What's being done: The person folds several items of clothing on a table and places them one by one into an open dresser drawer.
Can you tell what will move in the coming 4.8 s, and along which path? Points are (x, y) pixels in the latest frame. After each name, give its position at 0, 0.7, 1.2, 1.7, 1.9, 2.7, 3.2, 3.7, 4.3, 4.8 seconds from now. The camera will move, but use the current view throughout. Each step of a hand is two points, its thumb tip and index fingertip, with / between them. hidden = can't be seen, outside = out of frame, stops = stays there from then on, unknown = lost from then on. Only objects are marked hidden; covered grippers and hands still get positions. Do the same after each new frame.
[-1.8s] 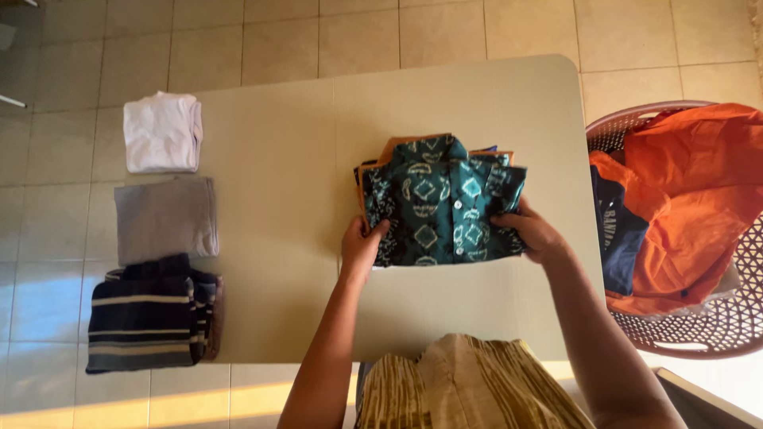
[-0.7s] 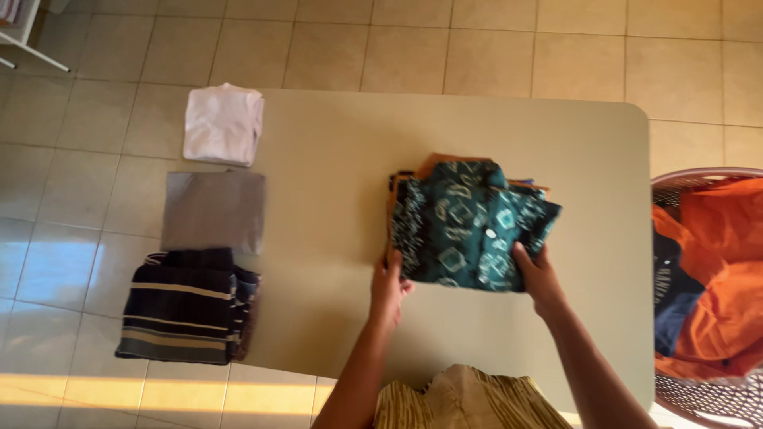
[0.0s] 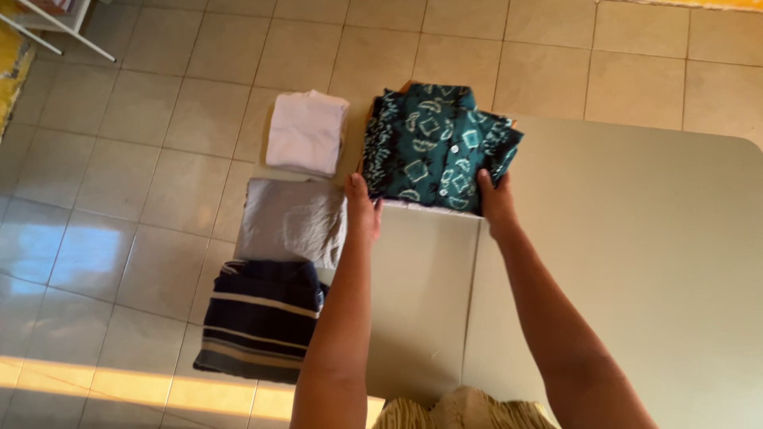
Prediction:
tan orange collared shirt: (405, 87) (379, 175) (379, 175) (379, 175) (379, 175) (379, 175) (379, 175) (379, 175) hidden hidden
blue shirt with white zigzags: (506, 209) (404, 220) stops
cream collared shirt: (423, 209) (417, 234) stops
navy striped polo shirt: (260, 322) (222, 366) (314, 373) (329, 383) (328, 399) (384, 380) (357, 330) (382, 349) (500, 343) (535, 333)
left hand: (354, 177)/(357, 174) (236, 309)/(216, 308) (334, 353)/(319, 338) (346, 312)/(327, 289) (363, 352)/(355, 331) (416, 403)/(402, 390) (348, 330)/(332, 329) (381, 334)/(374, 326) (452, 340)/(440, 344) (559, 402)/(557, 389)
right hand: (481, 171)/(491, 163) (317, 345)/(344, 314) (421, 320)/(441, 284) (411, 282)/(408, 257) (454, 325)/(450, 311) (487, 358)/(466, 317) (428, 274)/(434, 247) (448, 290)/(436, 276) (556, 332)/(553, 329) (521, 255)/(504, 246)

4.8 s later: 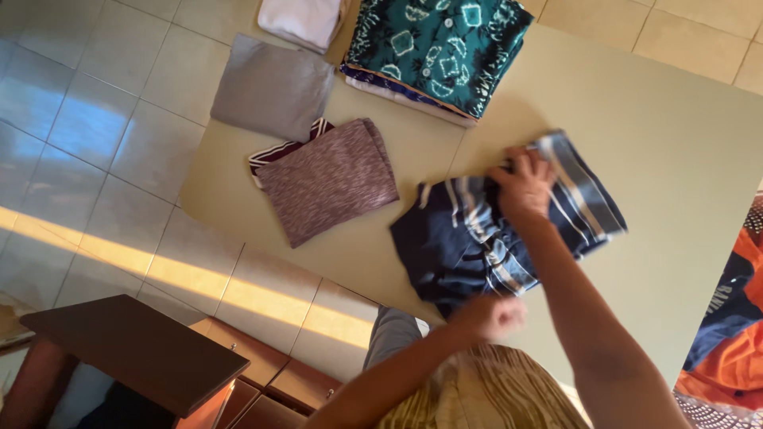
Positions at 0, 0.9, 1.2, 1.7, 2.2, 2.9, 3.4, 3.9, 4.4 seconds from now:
navy striped polo shirt: (501, 231) (480, 225) (485, 214) (485, 220) (482, 224) (473, 256) (474, 256) (464, 292) (251, 337)
left hand: (519, 325)/(519, 315) (417, 252)/(422, 242) (436, 258)/(425, 229) (423, 237)/(416, 258) (428, 244)/(410, 265) (432, 268)/(427, 259) (441, 241)/(428, 228) (431, 263)/(427, 275) (229, 350)/(237, 336)
right hand: (507, 186)/(491, 176) (518, 290)/(509, 274) (531, 254)/(521, 255) (549, 258)/(533, 260) (534, 260)/(536, 267) (490, 296)/(463, 274) (482, 248)/(482, 227) (507, 265)/(506, 273) (313, 277)/(315, 268)

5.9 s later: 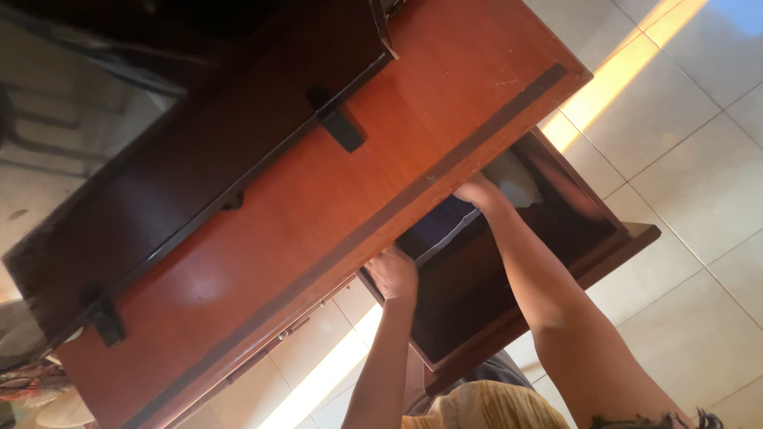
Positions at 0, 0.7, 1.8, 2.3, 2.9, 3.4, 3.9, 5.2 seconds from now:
navy striped polo shirt: (434, 229) (434, 230) (473, 164) stops
left hand: (390, 242)/(382, 232) (422, 241)/(416, 202) (553, 362)/(578, 340) outside outside outside outside outside
right hand: (438, 175)/(439, 162) (428, 213)/(430, 184) outside outside outside outside outside outside

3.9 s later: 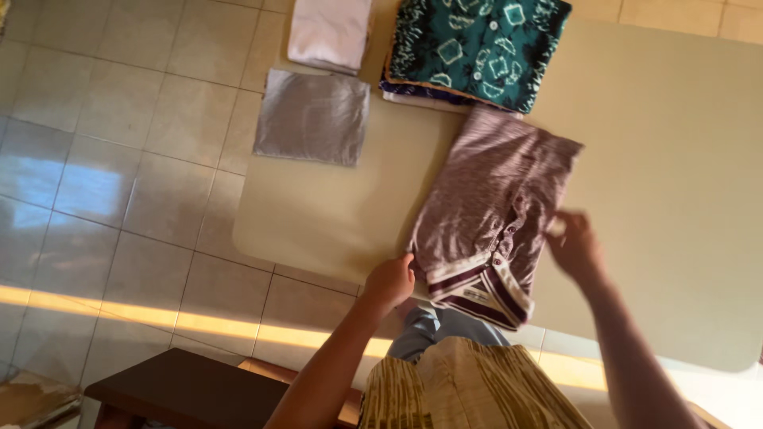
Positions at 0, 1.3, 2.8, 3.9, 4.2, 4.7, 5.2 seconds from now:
mauve heathered shirt: (494, 217) (497, 207) (492, 237) (438, 278) (297, 337) outside (215, 412)
left hand: (412, 269)/(408, 253) (442, 231)/(439, 229) (443, 233)/(439, 236) (388, 292)/(384, 287) (288, 387)/(284, 371) outside (245, 417)/(254, 410)
right hand: (546, 230)/(557, 214) (539, 250)/(550, 248) (501, 227)/(498, 208) (472, 233)/(471, 236) (313, 271)/(321, 259) outside (196, 402)/(188, 394)

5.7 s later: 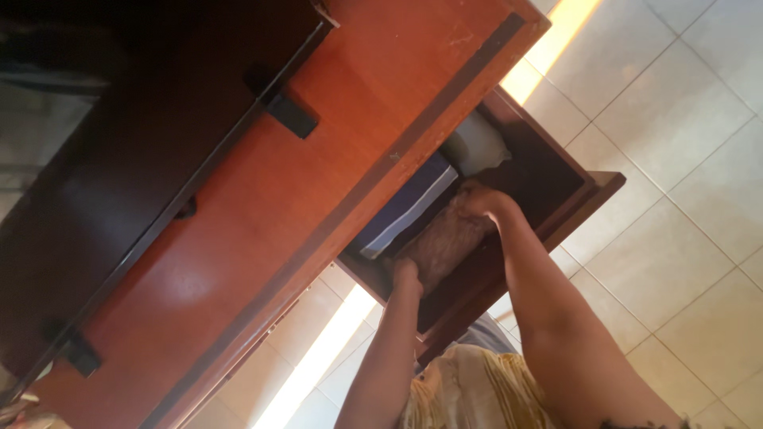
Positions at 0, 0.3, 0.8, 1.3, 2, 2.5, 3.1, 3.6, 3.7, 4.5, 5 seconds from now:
navy striped polo shirt: (408, 207) (408, 207) (408, 207) (408, 207) (412, 216) (389, 220) hidden hidden hidden hidden hidden
mauve heathered shirt: (441, 241) (438, 237) (444, 231) (450, 231) (446, 265) (446, 265) hidden hidden hidden hidden hidden
left hand: (416, 252)/(408, 245) (414, 245)/(402, 238) (434, 262)/(421, 243) (435, 263)/(437, 235) (411, 232)/(393, 198) (435, 304)/(443, 284) (527, 384)/(556, 381) outside outside outside outside
right hand: (458, 200)/(457, 190) (457, 203)/(456, 180) (453, 203)/(463, 177) (454, 207)/(463, 192) (404, 193)/(409, 162) (443, 288)/(456, 272) outside outside outside outside outside

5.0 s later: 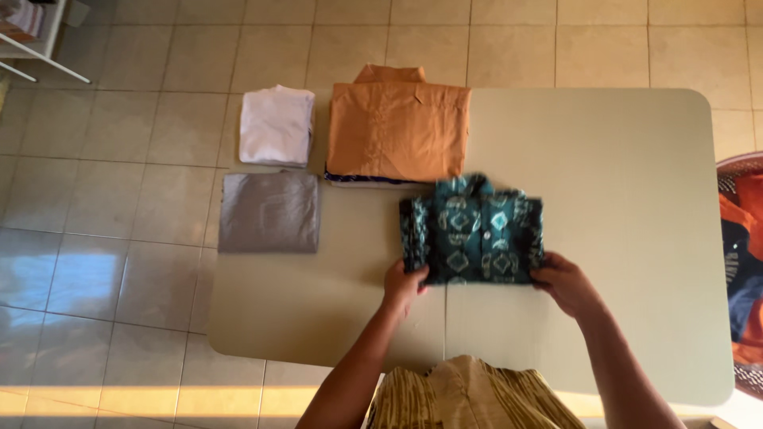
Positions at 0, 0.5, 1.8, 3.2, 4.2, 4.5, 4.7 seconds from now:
teal patterned shirt: (472, 236) (472, 247) (551, 241) hidden hidden hidden hidden
tan orange collared shirt: (398, 129) (398, 129) (475, 256) (561, 250) hidden hidden hidden
blue shirt with white zigzags: (364, 180) (364, 180) (364, 180) (387, 133) (505, 218) (487, 216) (484, 199)
left hand: (426, 267)/(421, 262) (403, 211)/(381, 197) (428, 300)/(421, 293) (352, 171)/(339, 178) (474, 246)/(474, 225) (470, 235)/(469, 218) (411, 203)/(397, 179)
right hand: (538, 269)/(532, 256) (504, 224)/(507, 204) (551, 293)/(550, 286) (448, 170)/(470, 157) (602, 257)/(614, 233) (489, 252)/(507, 223) (499, 234)/(516, 205)

